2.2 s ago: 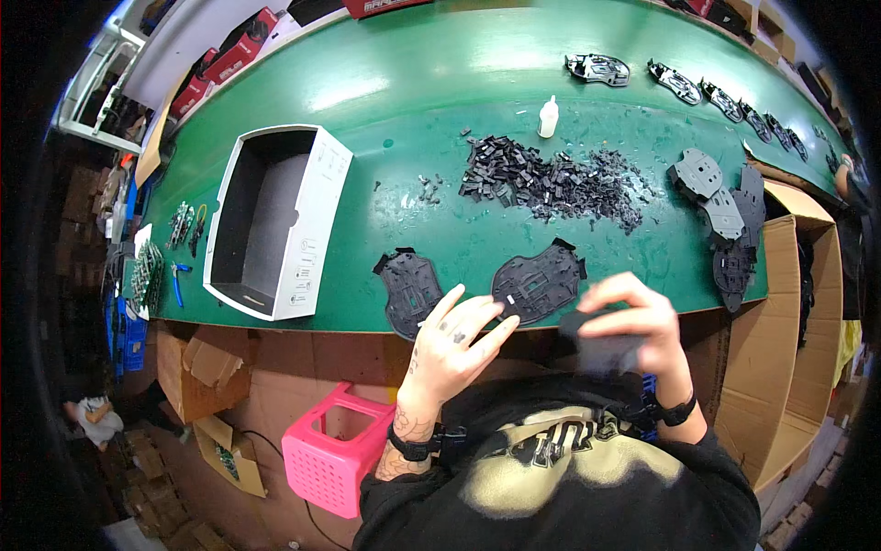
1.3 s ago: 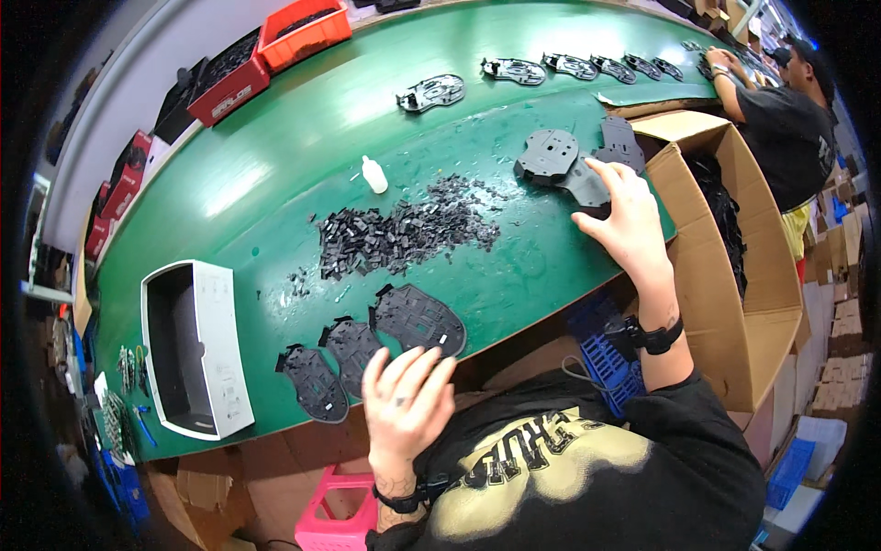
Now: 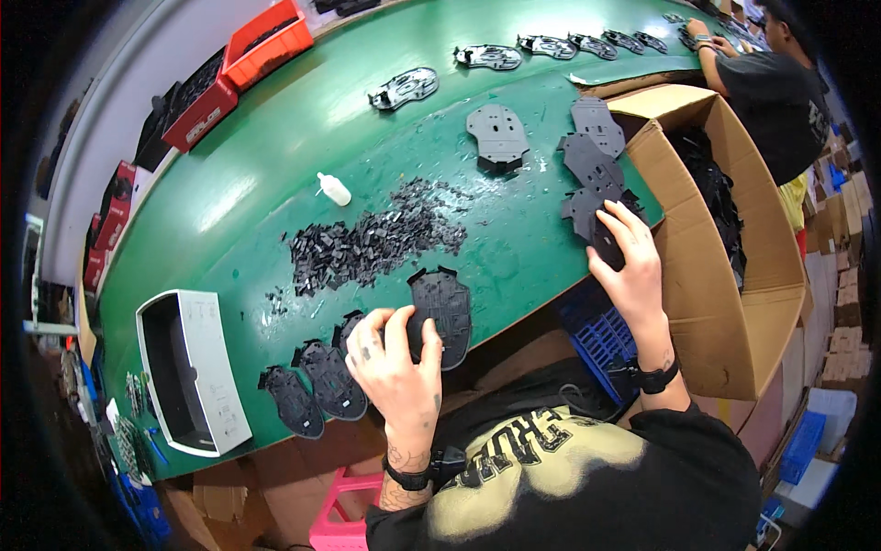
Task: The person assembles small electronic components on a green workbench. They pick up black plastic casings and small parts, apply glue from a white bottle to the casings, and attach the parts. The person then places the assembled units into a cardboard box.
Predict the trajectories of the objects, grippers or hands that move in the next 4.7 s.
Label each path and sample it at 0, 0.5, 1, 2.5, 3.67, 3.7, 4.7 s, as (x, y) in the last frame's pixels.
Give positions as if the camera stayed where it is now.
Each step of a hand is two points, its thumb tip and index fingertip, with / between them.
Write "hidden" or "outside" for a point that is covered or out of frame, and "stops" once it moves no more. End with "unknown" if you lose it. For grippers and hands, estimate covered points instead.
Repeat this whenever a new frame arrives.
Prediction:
black plastic mouse base: (292, 401) (292, 401) (292, 401) (292, 401) (255, 412) (254, 410) (254, 400)
black plastic mouse base: (330, 379) (330, 379) (330, 379) (330, 379) (306, 395) (304, 394) (285, 379)
black plastic mouse base: (442, 314) (433, 306) (389, 344) stops
black plastic mouse base: (600, 220) (573, 244) (502, 289) (441, 321) stops
black plastic mouse base: hidden hidden (578, 232) (535, 251) (499, 275) stops
black plastic mouse base: (592, 165) (592, 165) (592, 165) (559, 222) (561, 230) (561, 230) (535, 236)
black plastic mouse base: (498, 136) (498, 136) (498, 136) (498, 136) (595, 126) (603, 135) (582, 216)
left hand: (425, 326)/(409, 307) (478, 356)/(467, 317) (508, 355)/(505, 314) (529, 337)/(542, 302) (325, 399)/(278, 381) (323, 399)/(276, 382) (331, 375)/(281, 356)
right hand: (594, 254)/(606, 214) (576, 283)/(559, 272) (585, 277)/(577, 229) (553, 282)/(545, 233) (609, 115)/(587, 93) (624, 121)/(602, 100) (544, 270)/(540, 211)

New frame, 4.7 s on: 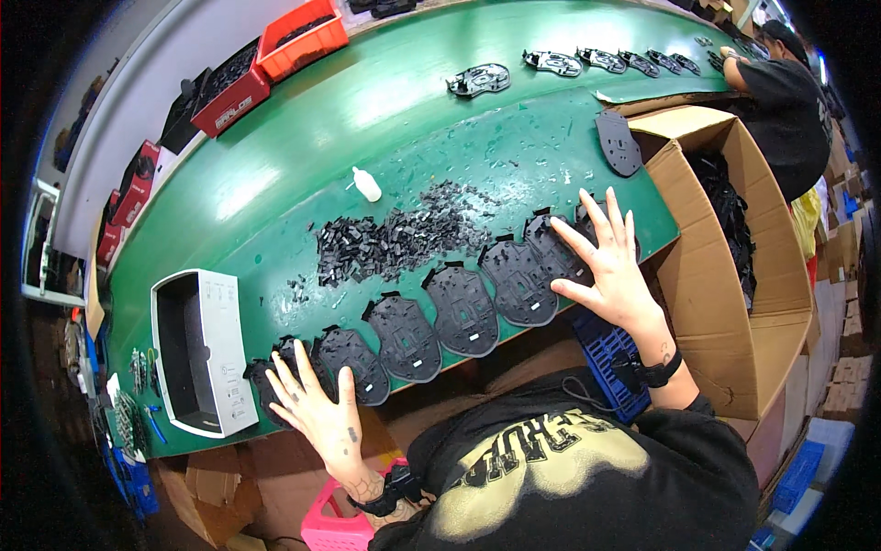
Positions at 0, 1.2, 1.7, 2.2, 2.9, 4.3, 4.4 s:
black plastic mouse base: (618, 142) (628, 204) (637, 204) stops
left hand: (344, 367)/(295, 345) (352, 304)/(341, 279) (442, 236)/(445, 227) (410, 190)/(412, 179) (431, 202)/(429, 204) (433, 298)/(436, 309) (472, 327)/(473, 339)
right hand: (560, 279)/(560, 221) (627, 199)/(626, 183) (474, 203)/(470, 191) (474, 197)/(472, 191) (476, 199)/(474, 192) (669, 217)/(665, 210) (668, 218)/(663, 211)

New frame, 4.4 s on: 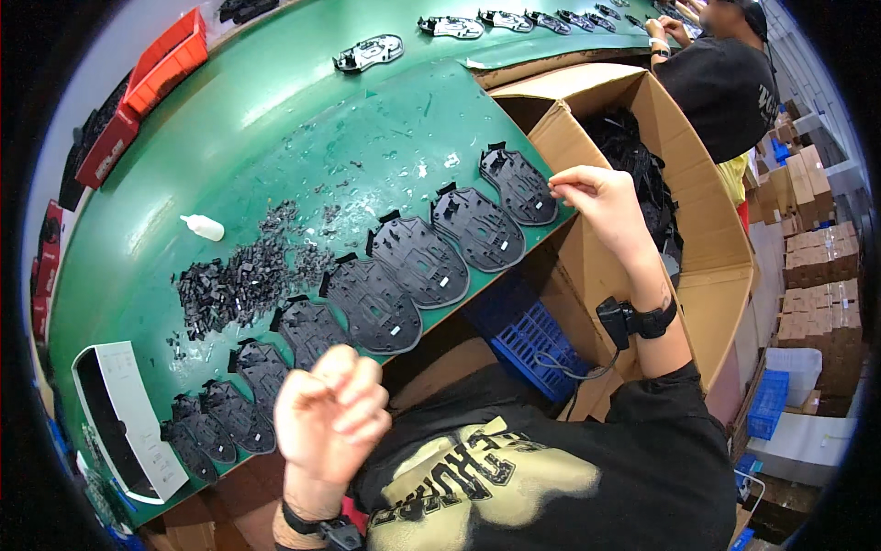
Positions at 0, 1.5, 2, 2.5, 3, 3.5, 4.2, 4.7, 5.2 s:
handful of small black parts: hidden hidden hidden hidden (446, 374) (447, 378) (465, 387) (473, 392) (472, 396)
right hand: (561, 191)/(554, 184) (547, 187)/(550, 175) outside outside outside (501, 374)/(493, 360) (506, 399)/(500, 389) (512, 405)/(493, 401) (514, 410)/(504, 400)

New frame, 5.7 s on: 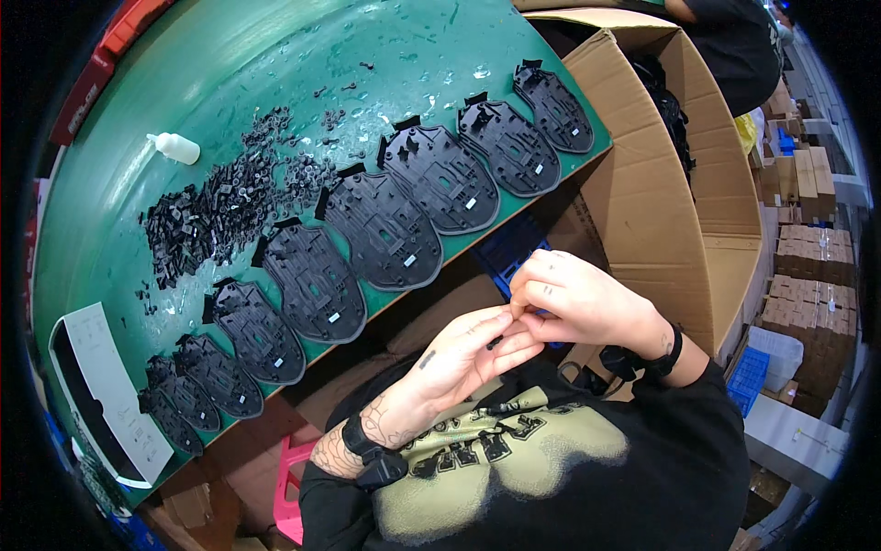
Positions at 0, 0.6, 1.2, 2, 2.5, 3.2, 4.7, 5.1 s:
handful of small black parts: (494, 342) hidden hidden hidden (491, 312) (492, 314) hidden (482, 293)
left hand: (502, 313)/(530, 313) (512, 285)/(539, 277) (537, 185)/(523, 240) (539, 179)/(521, 229) (478, 259)/(539, 272) (478, 260)/(537, 268) (487, 207)/(479, 247) (479, 258)/(521, 251)
right hand: (528, 326)/(527, 311) (538, 276)/(538, 263) (557, 152)/(557, 142) (550, 145)/(557, 130) (539, 300)/(533, 284) (533, 279)/(528, 267) (491, 175)/(493, 163) (539, 258)/(528, 242)

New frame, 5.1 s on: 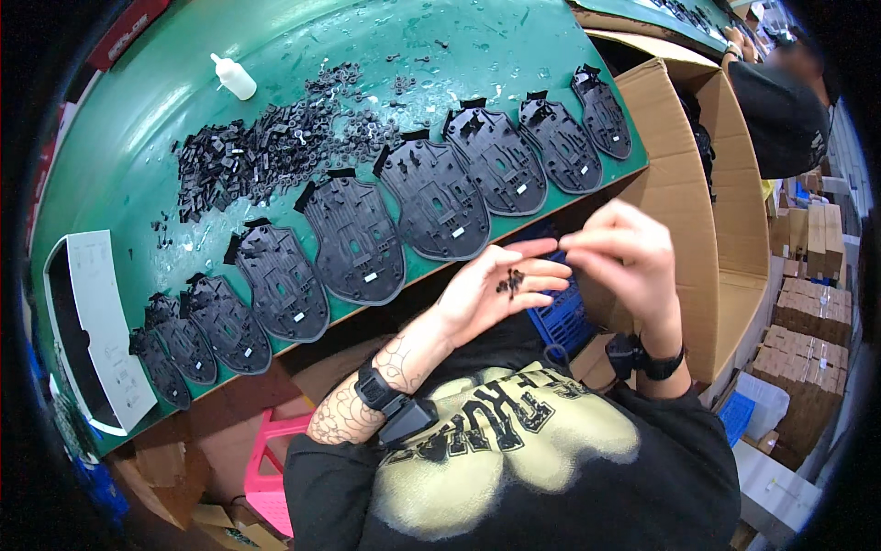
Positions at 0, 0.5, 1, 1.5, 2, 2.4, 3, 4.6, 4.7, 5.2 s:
handful of small black parts: (511, 282) (518, 313) (509, 317) (493, 308) hidden hidden hidden (458, 322) (455, 328) (443, 342)
left hand: (515, 247)/(552, 249) (509, 262)/(559, 267) (491, 256)/(550, 263) (486, 251)/(539, 265) (477, 237)/(516, 271) (469, 245)/(514, 265) (475, 250)/(487, 304) (440, 259)/(498, 288) (425, 268)/(503, 269) (399, 281)/(488, 274)
right hand: (575, 254)/(568, 236) (537, 312)/(539, 296) (527, 321)/(519, 302) (534, 301)/(519, 284) (506, 236)/(495, 223) (503, 236)/(495, 224) (510, 227)/(498, 212) (511, 264)/(497, 243) (503, 320)/(484, 302) (476, 331)/(466, 315)

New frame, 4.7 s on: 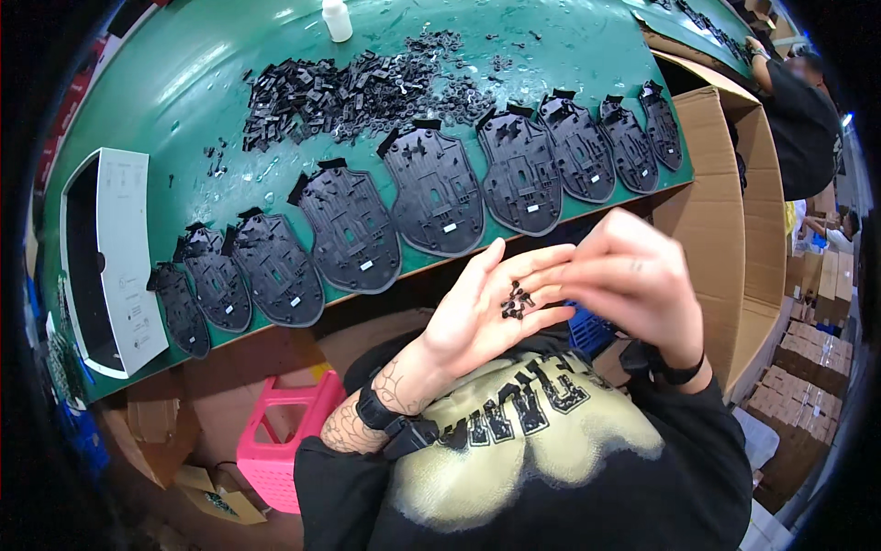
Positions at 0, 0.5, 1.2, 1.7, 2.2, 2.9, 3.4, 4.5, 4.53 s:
handful of small black parts: (516, 300) (507, 311) hidden hidden hidden hidden hidden (450, 348) (449, 348)
left hand: (497, 237)/(567, 250) (477, 244)/(554, 252) (461, 239)/(497, 313) (462, 237)/(495, 312) (461, 235)/(496, 310) (465, 235)/(497, 309) (468, 235)/(498, 308) (399, 275)/(490, 261) (398, 276)/(488, 261)
right hand: (573, 293)/(564, 271) (542, 303)/(539, 285) (495, 205)/(487, 193) (490, 206)/(490, 195) (495, 201)/(495, 189) (494, 205)/(498, 194) (489, 200)/(492, 187) (463, 328)/(462, 313) (461, 329)/(460, 314)

